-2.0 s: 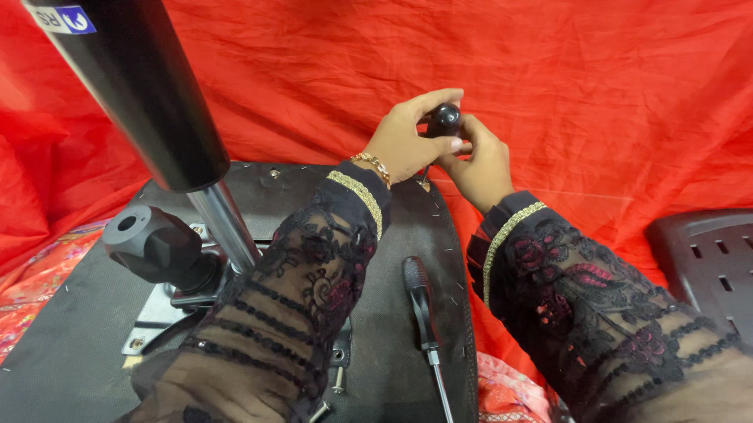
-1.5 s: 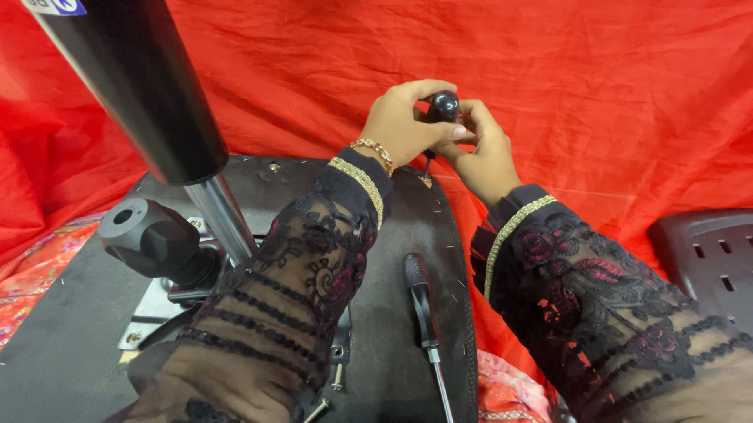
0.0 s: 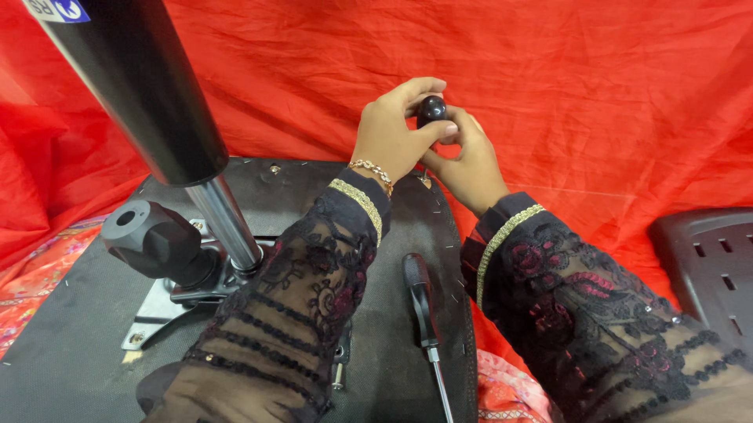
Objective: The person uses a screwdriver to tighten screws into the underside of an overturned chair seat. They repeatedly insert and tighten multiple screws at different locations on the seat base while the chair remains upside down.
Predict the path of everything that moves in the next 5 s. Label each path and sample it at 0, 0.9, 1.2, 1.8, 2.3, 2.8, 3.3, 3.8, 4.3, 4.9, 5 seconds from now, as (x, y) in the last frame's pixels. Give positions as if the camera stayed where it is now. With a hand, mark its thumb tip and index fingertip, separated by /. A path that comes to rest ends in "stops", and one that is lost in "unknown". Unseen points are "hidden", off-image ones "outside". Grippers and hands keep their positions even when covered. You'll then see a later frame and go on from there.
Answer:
left hand: (449, 125)/(441, 83) (460, 132)/(448, 84) (455, 133)/(431, 113) (453, 135)/(430, 107) (458, 132)/(442, 108) (451, 124)/(443, 94) (456, 134)/(442, 108) (447, 128)/(436, 105) (443, 135)/(444, 91) (451, 123)/(438, 94) (451, 128)/(429, 108)
right hand: (417, 153)/(434, 113) (430, 138)/(447, 111) (428, 142)/(438, 112) (426, 145)/(436, 114) (423, 153)/(437, 110) (425, 146)/(438, 109) (424, 148)/(437, 110) (424, 144)/(437, 113) (423, 153)/(441, 120) (439, 134)/(441, 109) (432, 149)/(436, 109)

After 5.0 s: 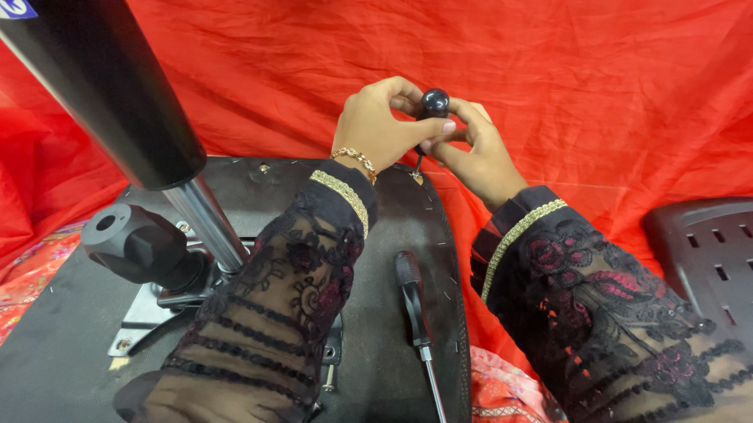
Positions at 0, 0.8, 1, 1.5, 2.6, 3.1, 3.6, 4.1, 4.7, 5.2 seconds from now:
black-handled screwdriver: (432, 114) (421, 126) (421, 119) (427, 120) (423, 126) (430, 132) (438, 133) (429, 131) (448, 126) (470, 109)
left hand: (445, 125)/(422, 105) (450, 138)/(439, 88) (439, 133)/(437, 82) (447, 135)/(441, 87) (459, 139)/(437, 105) (452, 154)/(424, 120) (458, 157)/(412, 137) (458, 153)/(412, 132) (470, 148)/(438, 115) (399, 192)/(403, 170)
right hand: (425, 147)/(429, 106) (423, 144)/(434, 109) (431, 138)/(446, 117) (440, 138)/(451, 115) (429, 146)/(443, 115) (428, 156)/(436, 113) (427, 157)/(429, 121) (415, 164)/(424, 123) (431, 142)/(437, 121) (450, 116)/(473, 93)

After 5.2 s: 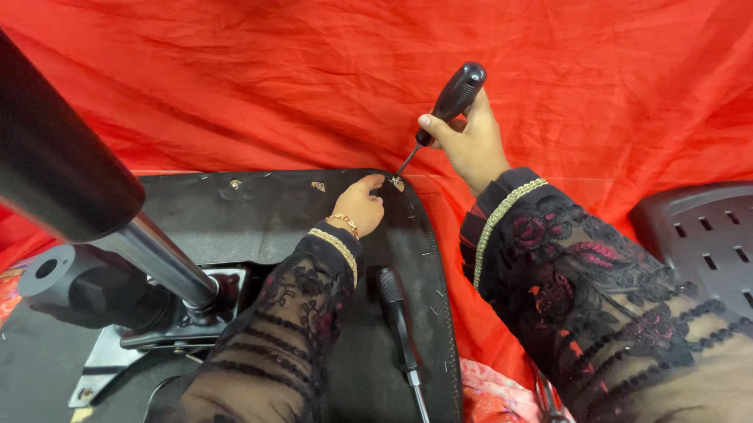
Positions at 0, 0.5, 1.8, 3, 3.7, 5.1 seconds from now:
black-handled screwdriver: (446, 110) (437, 97) (432, 89) (425, 91) (434, 97) (429, 92)
left hand: (382, 198)/(385, 175) (394, 192)/(397, 166) (400, 173)/(393, 166) (403, 174)/(394, 167) (404, 172)/(395, 172) (408, 178)/(391, 176)
right hand: (425, 119)/(448, 93) (414, 115)/(438, 79) (415, 103)/(423, 86) (416, 104)/(416, 84) (400, 104)/(422, 87) (415, 106)/(418, 84)

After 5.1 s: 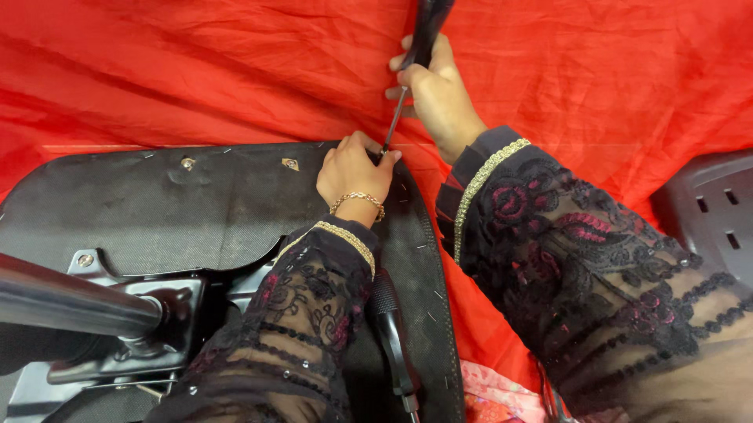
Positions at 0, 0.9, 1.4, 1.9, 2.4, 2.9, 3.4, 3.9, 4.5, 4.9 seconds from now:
black-handled screwdriver: (420, 49) (396, 44) (396, 49) (402, 47) (415, 54) (413, 52) (416, 51) (402, 44) (403, 51) (405, 49)
left hand: (396, 159)/(375, 157) (392, 154)/(383, 149) (392, 154)/(379, 152) (390, 155)/(376, 156) (389, 155)/(380, 148) (391, 155)/(384, 141) (393, 156)/(379, 143) (394, 153)/(376, 154) (381, 152)/(379, 144) (394, 157)/(382, 139)
right hand: (402, 69)/(406, 39) (388, 60)/(387, 32) (387, 67)/(396, 29) (384, 65)/(398, 38) (388, 59)/(400, 40) (390, 58)/(399, 39) (389, 57)/(398, 36) (380, 49)/(387, 43) (380, 56)/(395, 31) (378, 52)/(393, 48)

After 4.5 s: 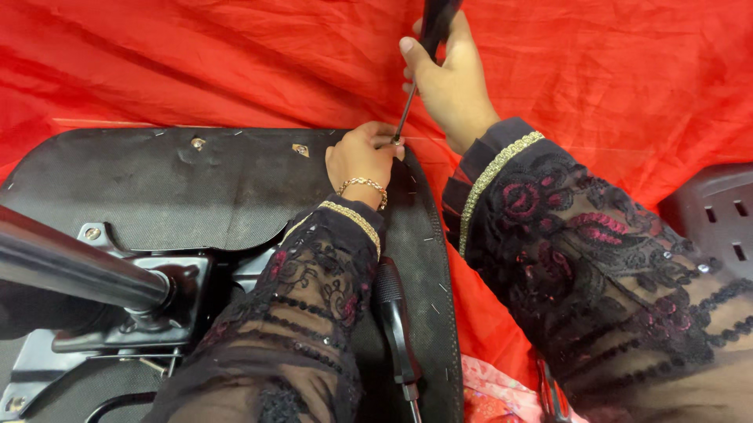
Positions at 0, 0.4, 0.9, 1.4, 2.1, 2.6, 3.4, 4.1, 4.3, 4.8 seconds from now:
black-handled screwdriver: (429, 40) (432, 38) (424, 36) (420, 35) (423, 30) (412, 31) (424, 42) (421, 40) (408, 37) (414, 31)
right hand: (406, 43)/(423, 19) (405, 38)/(419, 36) (398, 38)/(413, 21) (406, 39)/outside (407, 25)/(413, 14) (399, 36)/(399, 17) (399, 44)/(416, 25) (400, 52)/(411, 23) (396, 51)/(408, 9) (398, 37)/(406, 8)

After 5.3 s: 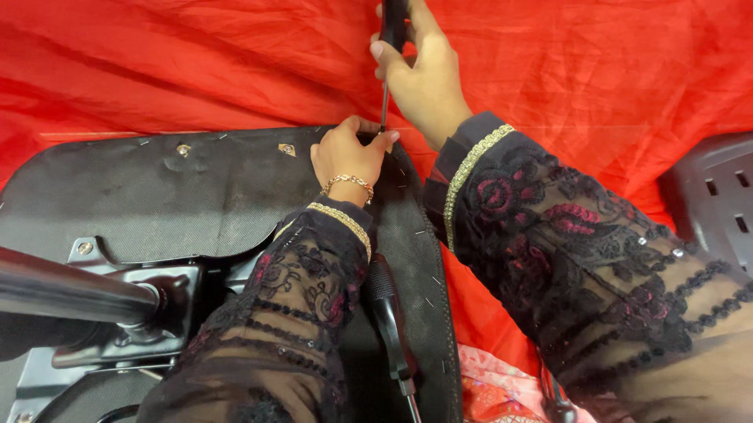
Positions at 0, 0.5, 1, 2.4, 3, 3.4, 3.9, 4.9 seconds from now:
black-handled screwdriver: (393, 29) (389, 28) (385, 25) (412, 31) (408, 30) (399, 31) (408, 29) (401, 2)
small metal screw: (382, 132) (381, 129) (380, 130) (381, 136) (381, 136) (384, 133) (382, 129) (373, 117)
left hand: (396, 133)/(378, 138) (390, 130)/(380, 129) (389, 134)/(382, 126) (390, 139)/(380, 125) (387, 136)/(380, 131) (391, 136)/(383, 125) (390, 136)/(382, 130) (412, 26)/outside
right hand: (376, 48)/(383, 9) (376, 41)/(384, 20) (365, 31)/(383, 12) (394, 46)/(400, 31) (401, 43)/(395, 28) (387, 37)/(397, 12) (388, 35)/(403, 21) (395, 44)/outside

